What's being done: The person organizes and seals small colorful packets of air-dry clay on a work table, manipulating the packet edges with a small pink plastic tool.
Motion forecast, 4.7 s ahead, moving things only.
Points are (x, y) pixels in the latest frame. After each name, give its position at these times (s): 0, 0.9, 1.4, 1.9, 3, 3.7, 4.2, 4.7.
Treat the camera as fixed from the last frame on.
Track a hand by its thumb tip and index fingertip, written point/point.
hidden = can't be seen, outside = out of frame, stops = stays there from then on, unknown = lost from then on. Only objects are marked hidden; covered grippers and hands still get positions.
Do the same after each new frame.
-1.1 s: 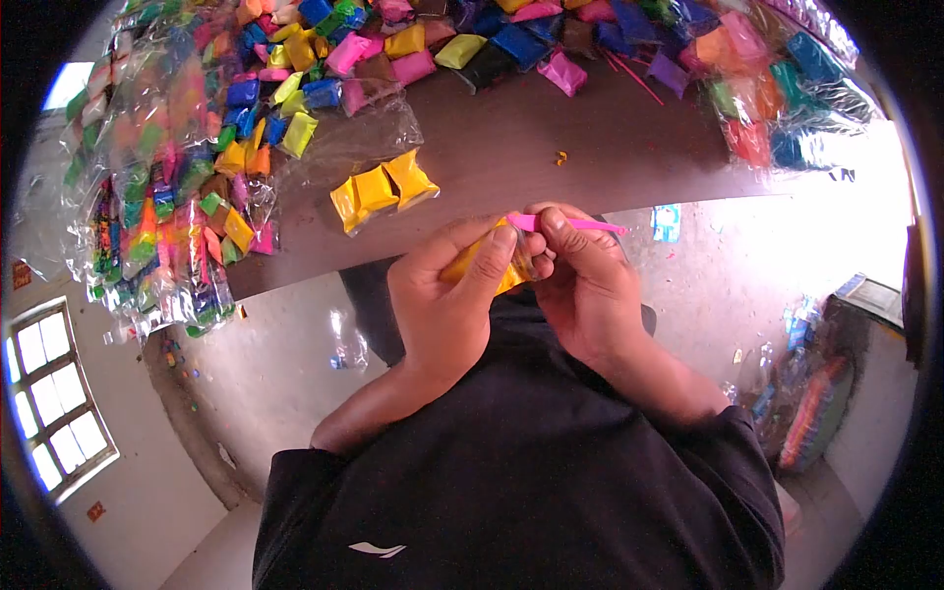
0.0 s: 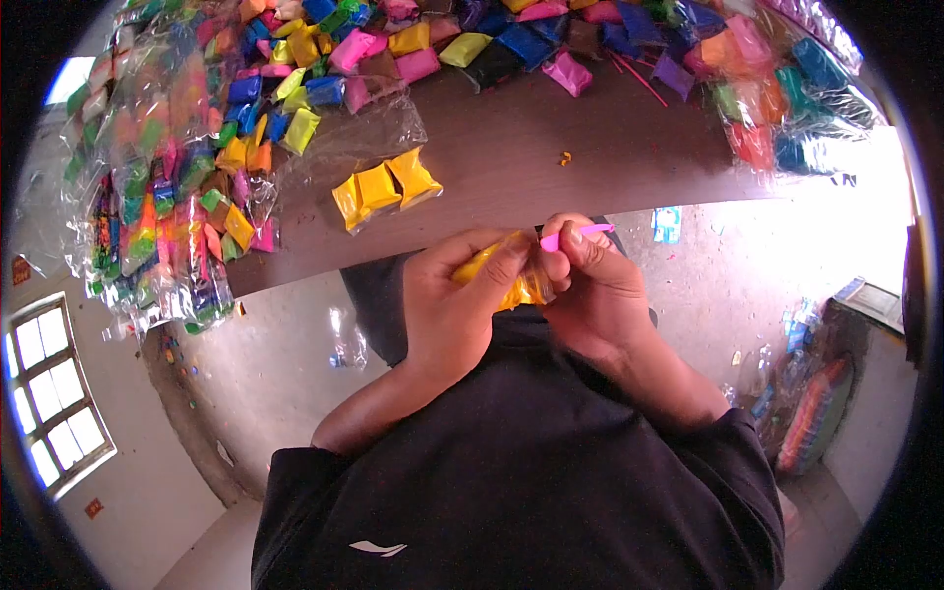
yellow clay packet: (499, 274) (463, 262) (472, 271) (451, 269) (491, 220) (487, 268) (485, 279) (495, 290)
pink plastic clay knife: (575, 233) (639, 190) (572, 234) (614, 203) (592, 209) (574, 247) (621, 222) (583, 258)
left hand: (512, 244)/(526, 240) (480, 242)/(471, 240) (498, 255)/(486, 248) (467, 249)/(452, 252) (470, 234)/(460, 193) (495, 271)/(490, 220) (487, 253)/(492, 233) (499, 262)/(503, 242)
right hand: (569, 229)/(540, 234) (604, 167)/(610, 167) (524, 246)/(524, 246) (569, 202)/(577, 211) (538, 216)/(542, 213) (527, 274)/(518, 248) (586, 201)/(578, 192) (547, 258)/(540, 245)

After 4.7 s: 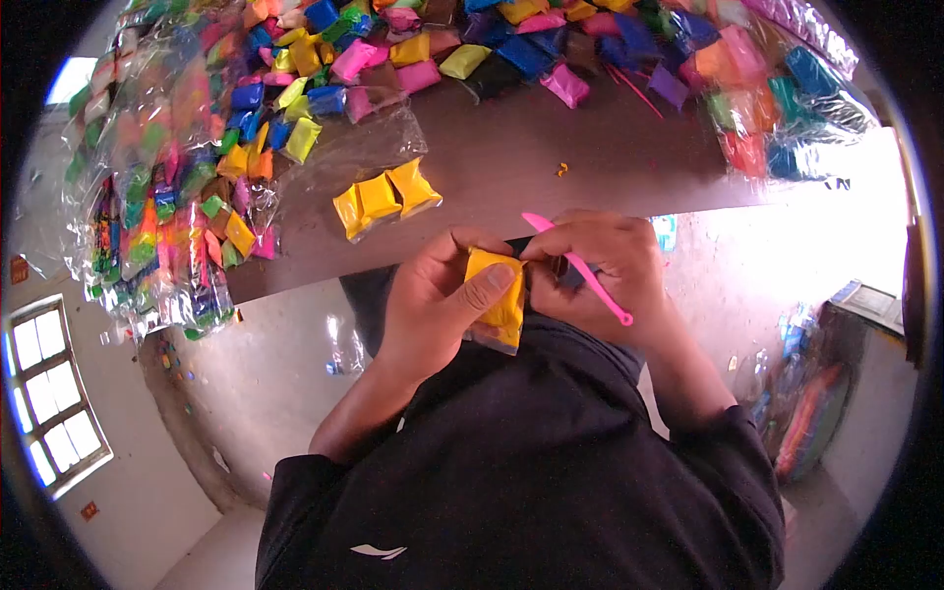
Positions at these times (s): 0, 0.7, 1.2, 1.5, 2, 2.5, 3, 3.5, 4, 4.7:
yellow clay packet: (494, 298) (490, 294) (502, 294) (513, 302) (535, 307) (527, 253) (509, 230) (502, 237) (501, 232) (480, 176)
pink plastic clay knife: (580, 267) (609, 235) (587, 253) (592, 276) (589, 270) (591, 240) (581, 275) (575, 279) (573, 270) (542, 196)
left hand: (498, 271)/(502, 251) (492, 256)/(501, 253) (511, 275)/(499, 253) (510, 294)/(505, 252) (496, 296)/(500, 263) (503, 292)/(492, 260) (501, 274)/(486, 254) (494, 271)/(477, 263) (497, 268)/(481, 262) (401, 204)/(392, 181)
right hand: (545, 266)/(538, 255) (570, 231)/(573, 220) (551, 256)/(542, 230) (556, 276)/(536, 264) (551, 260)/(544, 255) (557, 224)/(555, 214) (529, 266)/(549, 239) (524, 269)/(539, 249) (526, 266)/(536, 246) (511, 193)/(513, 182)

